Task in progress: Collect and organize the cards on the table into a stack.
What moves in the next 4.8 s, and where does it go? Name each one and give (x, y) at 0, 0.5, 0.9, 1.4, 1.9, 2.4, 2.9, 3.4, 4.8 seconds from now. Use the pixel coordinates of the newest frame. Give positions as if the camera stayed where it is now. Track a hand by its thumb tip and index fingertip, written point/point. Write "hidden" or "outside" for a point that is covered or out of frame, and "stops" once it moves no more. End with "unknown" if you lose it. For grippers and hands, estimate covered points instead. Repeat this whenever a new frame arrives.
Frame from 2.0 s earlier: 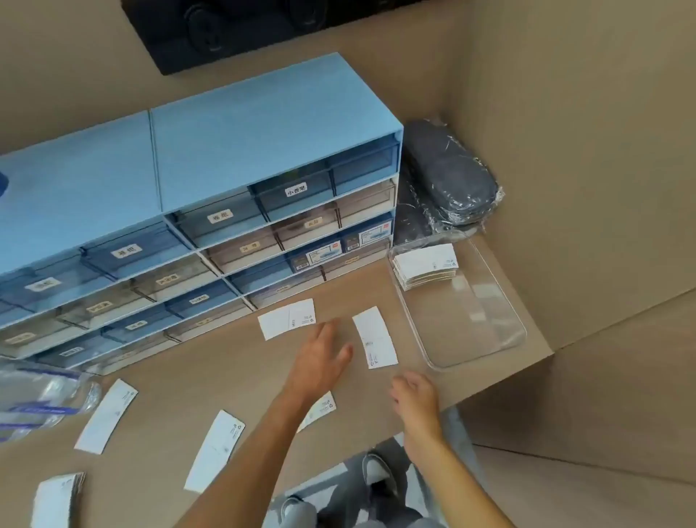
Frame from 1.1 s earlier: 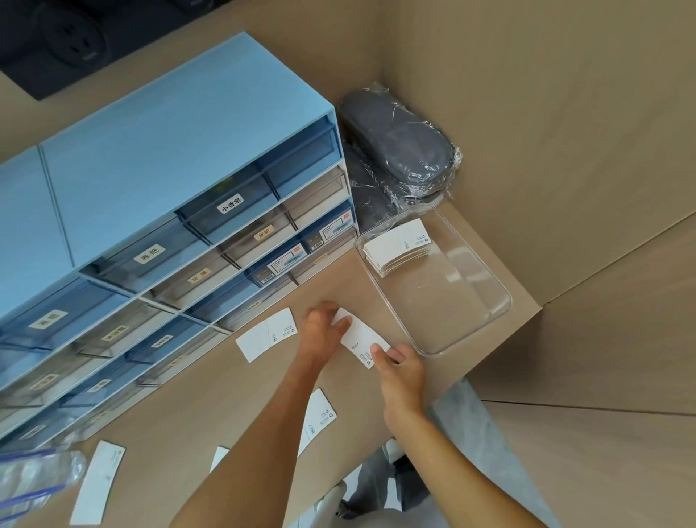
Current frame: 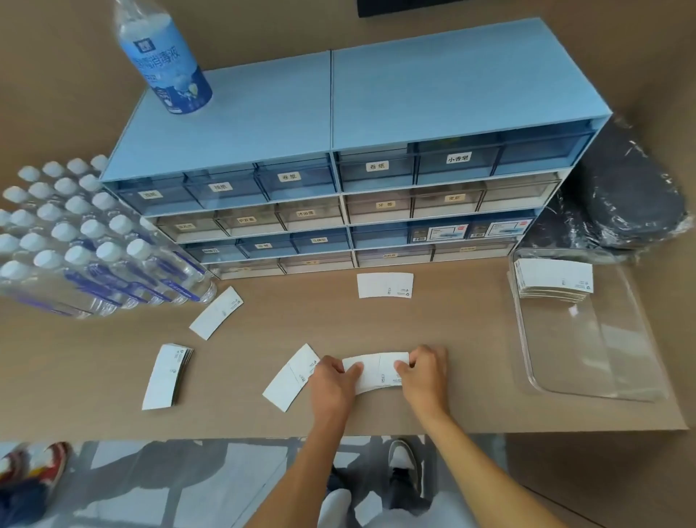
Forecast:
white curved card (growing into a stack): (376, 369) (379, 358) (380, 329) (389, 278) (383, 281) (378, 284) (309, 322) (288, 372) (245, 326)
white curved card: (381, 379) (381, 379) (381, 355) hidden hidden hidden hidden hidden hidden
white curved card: (385, 285) (385, 285) (385, 285) (385, 285) (382, 297) (375, 301) hidden hidden hidden
left hand: (357, 361)/(345, 372) (371, 361)/(347, 358) (368, 340)/(356, 342) (370, 280)/(359, 281) (367, 282)/(352, 281) (360, 292)/(347, 291) (288, 334)/(281, 339) (280, 392)/(278, 406) (221, 341)/(221, 350)
right hand: (400, 363)/(408, 368) (404, 362)/(410, 356) (400, 333)/(404, 338) (404, 282)/(408, 293) (397, 282)/(408, 288) (387, 293)/(396, 295) (327, 325)/(331, 328) (303, 359)/(312, 363) (263, 316)/(261, 322)

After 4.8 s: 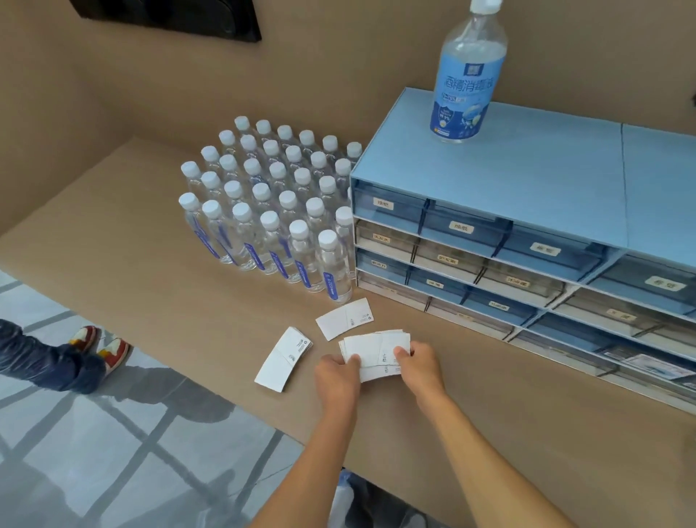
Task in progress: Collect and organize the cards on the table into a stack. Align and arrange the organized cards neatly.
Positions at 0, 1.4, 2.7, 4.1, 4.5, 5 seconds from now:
white curved card (growing into a stack): (377, 351) (410, 335) (505, 420) (510, 414) stops
left hand: (353, 356)/(350, 364) (389, 336)/(377, 330) (497, 415)/(488, 393) (479, 389)/(495, 400) (478, 386)/(494, 399) (477, 388)/(494, 405)
right hand: (400, 349)/(393, 353) (426, 343)/(426, 335) (539, 424)/(542, 416) (547, 422)/(522, 417) (547, 421)/(522, 419) (541, 416)/(520, 415)

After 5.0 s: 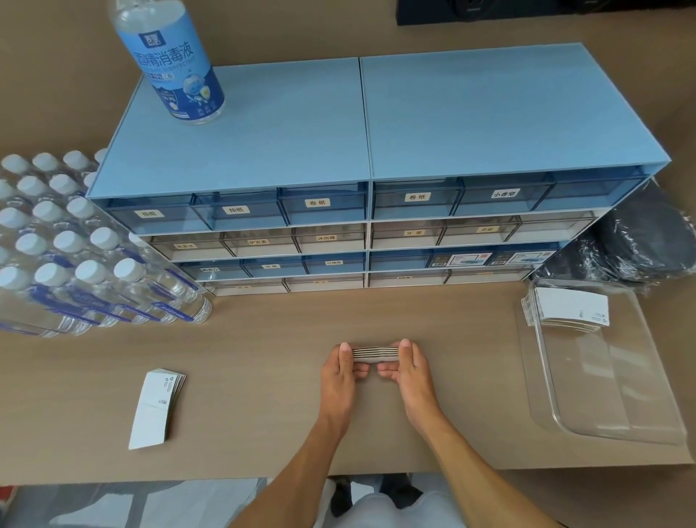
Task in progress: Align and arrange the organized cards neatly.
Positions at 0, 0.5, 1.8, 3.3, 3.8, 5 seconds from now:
white curved card (growing into a stack): (375, 354) (339, 351) (151, 409) (356, 360) (394, 362) (398, 368)
left hand: (345, 344)/(364, 351) (327, 359)/(325, 348) (140, 425)/(142, 446) (344, 365)/(339, 357) (388, 377)/(377, 353) (364, 355)/(380, 348)
right hand: (405, 341)/(390, 347) (354, 350)/(354, 340) (154, 387)/(157, 379) (375, 357)/(377, 350) (419, 355)/(422, 351) (427, 352)/(409, 349)

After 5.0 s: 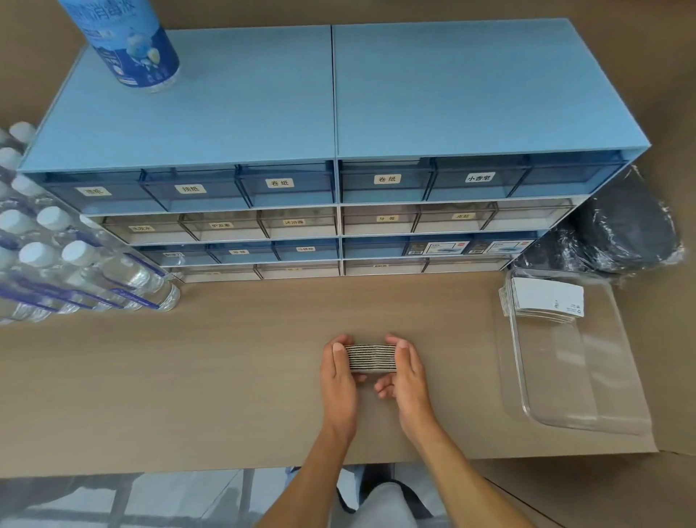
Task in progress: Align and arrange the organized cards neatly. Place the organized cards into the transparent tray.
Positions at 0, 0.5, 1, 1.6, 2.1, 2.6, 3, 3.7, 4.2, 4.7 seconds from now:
white curved card (growing into a stack): (371, 358) (370, 358) (369, 361) (375, 350) (425, 331) (514, 336) (599, 349) (557, 333) (548, 331) (557, 330)
left hand: (335, 345)/(352, 338) (336, 347)/(354, 344) (339, 348)/(352, 353) (372, 364)/(364, 338) (413, 332)/(404, 321) (504, 336)/(491, 327) (613, 363)/(593, 354) (574, 333)/(568, 350) (560, 327)/(559, 342) (561, 329)/(572, 346)
right hand: (400, 342)/(383, 339) (400, 342)/(382, 348) (396, 342)/(381, 350) (413, 330)/(397, 339) (447, 336)/(441, 326) (531, 352)/(524, 336) (604, 361)/(594, 357) (555, 342)/(550, 343) (545, 341)/(532, 348) (561, 337)/(553, 350)

